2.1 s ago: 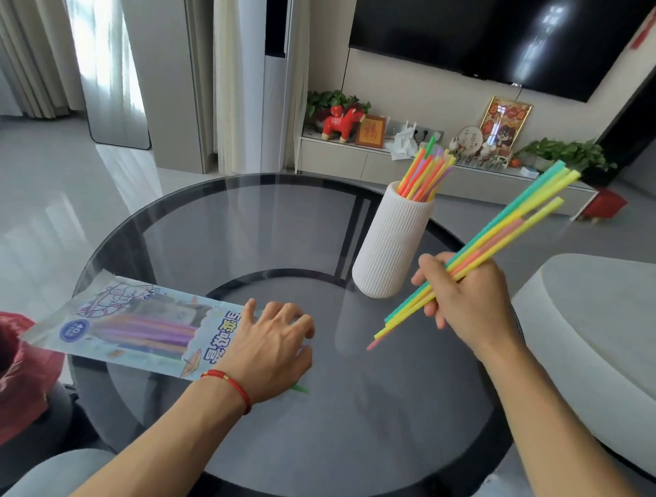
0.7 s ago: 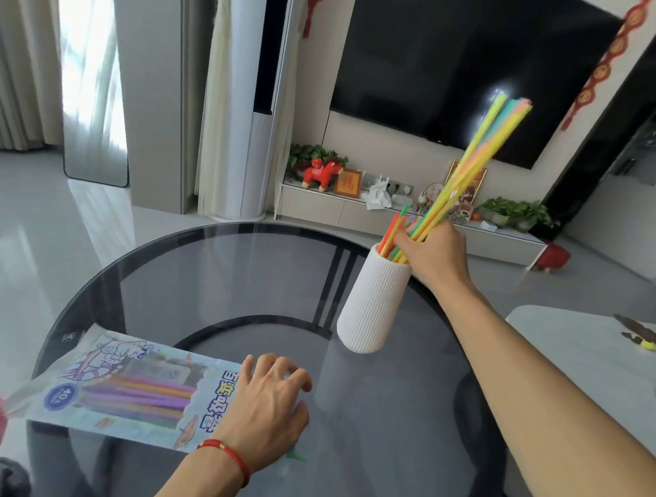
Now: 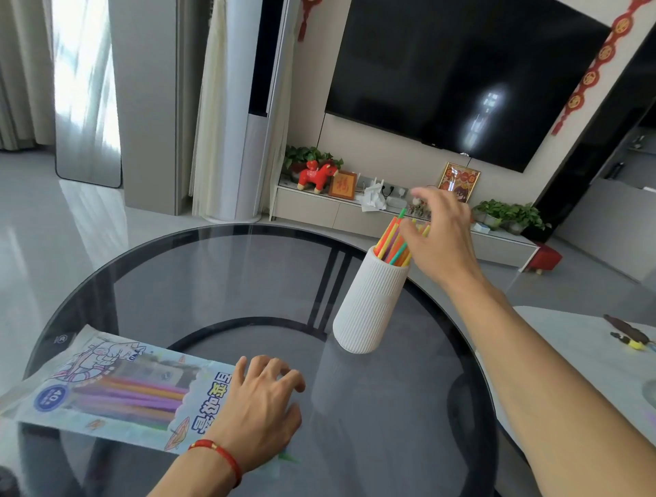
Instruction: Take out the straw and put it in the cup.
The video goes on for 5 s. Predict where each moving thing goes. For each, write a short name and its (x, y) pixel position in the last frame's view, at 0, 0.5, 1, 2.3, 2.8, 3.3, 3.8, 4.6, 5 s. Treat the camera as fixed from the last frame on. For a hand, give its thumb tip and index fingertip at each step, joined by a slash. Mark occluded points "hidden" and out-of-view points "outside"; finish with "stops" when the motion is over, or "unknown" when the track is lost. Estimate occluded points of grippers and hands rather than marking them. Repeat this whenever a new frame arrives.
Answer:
light blue plastic straw wrapper: (144, 395) (144, 395) (170, 386) (160, 385) (147, 390) (143, 394) (146, 395) stops
bunch of purple and orange straws: (136, 397) (136, 397) (136, 397) (299, 380) (326, 377) (384, 366) (392, 322) (485, 202) (429, 220)
left hand: (300, 398)/(304, 383) (302, 458)/(299, 372) (266, 429)/(292, 345) (304, 407)/(296, 365) (292, 384)/(276, 380) (292, 401)/(286, 383) (295, 403)/(289, 394) stops
right hand: (405, 221)/(411, 197) (388, 284)/(383, 279) (339, 370)/(328, 391) (335, 375)/(333, 366) (381, 358)/(368, 363) (373, 344)/(363, 363) (374, 310)/(378, 336) (441, 204)/(425, 225) (422, 191)/(432, 200)

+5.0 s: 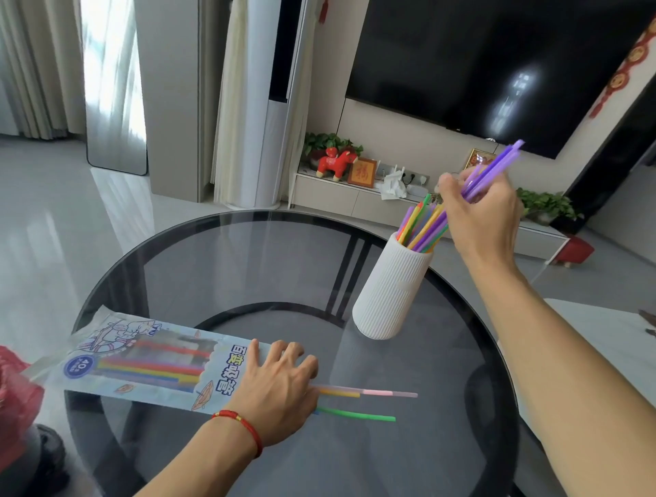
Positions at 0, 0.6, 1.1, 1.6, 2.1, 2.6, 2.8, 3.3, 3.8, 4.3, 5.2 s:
light blue plastic straw wrapper: (179, 366) (181, 363) (181, 363) (201, 354) (214, 299) (214, 297) (201, 330) (186, 360) (186, 366) stops
bunch of purple and orange straws: (456, 205) (421, 229) (421, 229) (421, 229) (421, 229) (421, 229) (421, 229) (421, 229) (421, 229) (421, 229) hidden
bunch of blue, green, pink and yellow straws: (323, 401) (323, 401) (323, 401) (342, 410) (340, 395) (342, 373) (340, 353) (389, 354) (440, 308) (549, 234) (436, 220)
left hand: (319, 385)/(311, 373) (328, 397)/(322, 350) (262, 427)/(303, 334) (279, 409)/(315, 335) (278, 357)/(341, 311) (263, 361)/(333, 317) (256, 373)/(309, 313) (329, 370)/(311, 360) (334, 385)/(320, 362) (340, 376)/(334, 363) (334, 368)/(333, 357)
right hand: (449, 175)/(459, 185) (434, 204)/(426, 186) (391, 390)/(391, 368) (353, 372)/(348, 387) (349, 356)/(325, 378) (334, 360)/(326, 363) (363, 349)/(361, 349) (432, 325)/(420, 331) (400, 309)/(400, 343) (485, 224)/(462, 243) (432, 197)/(451, 191)

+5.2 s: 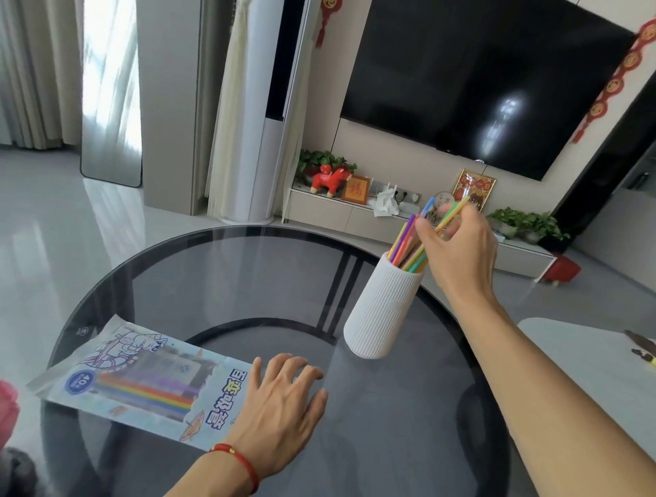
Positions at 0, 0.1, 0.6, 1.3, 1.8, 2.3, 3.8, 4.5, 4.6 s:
light blue plastic straw wrapper: (169, 387) (169, 387) (169, 387) (202, 342) (234, 243) (187, 309) (170, 387) stops
bunch of purple, yellow, blue and pink straws: (147, 396) (147, 396) (147, 396) (193, 356) (240, 311) (347, 338) (410, 344) (458, 217) (452, 219)
left hand: (323, 389)/(322, 377) (323, 388)/(322, 376) (281, 476)/(298, 363) (280, 413)/(331, 344) (279, 359)/(356, 340) (260, 361)/(320, 296) (308, 388)/(299, 357) (310, 376)/(300, 346) (309, 377)/(299, 347)
right hand: (422, 218)/(440, 213) (426, 216)/(474, 179) (420, 268)/(412, 263) (329, 376)/(293, 404) (314, 382)/(294, 394) (394, 354)/(395, 351) (385, 350)/(394, 372) (423, 232)/(428, 256) (413, 230)/(422, 252)

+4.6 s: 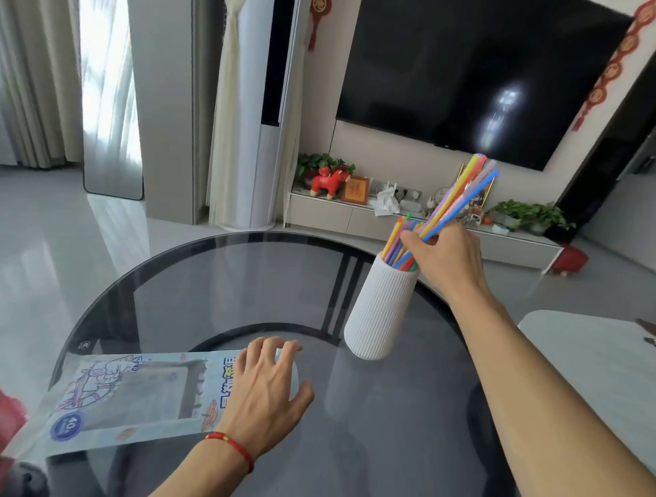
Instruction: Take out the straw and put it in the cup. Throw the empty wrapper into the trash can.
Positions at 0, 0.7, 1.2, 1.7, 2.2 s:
light blue plastic straw wrapper: (169, 396) (169, 396) (171, 396) (106, 378) outside
bunch of purple, yellow, blue and pink straws: (443, 215) (400, 245) (400, 245) (400, 245) hidden
left hand: (307, 381)/(298, 351) (305, 385)/(294, 349) (268, 385)/(263, 359) (141, 427)/(97, 407) outside
right hand: (405, 229)/(415, 250) (401, 232)/(410, 192) (301, 325)/(296, 317) (139, 415)/(194, 397) outside

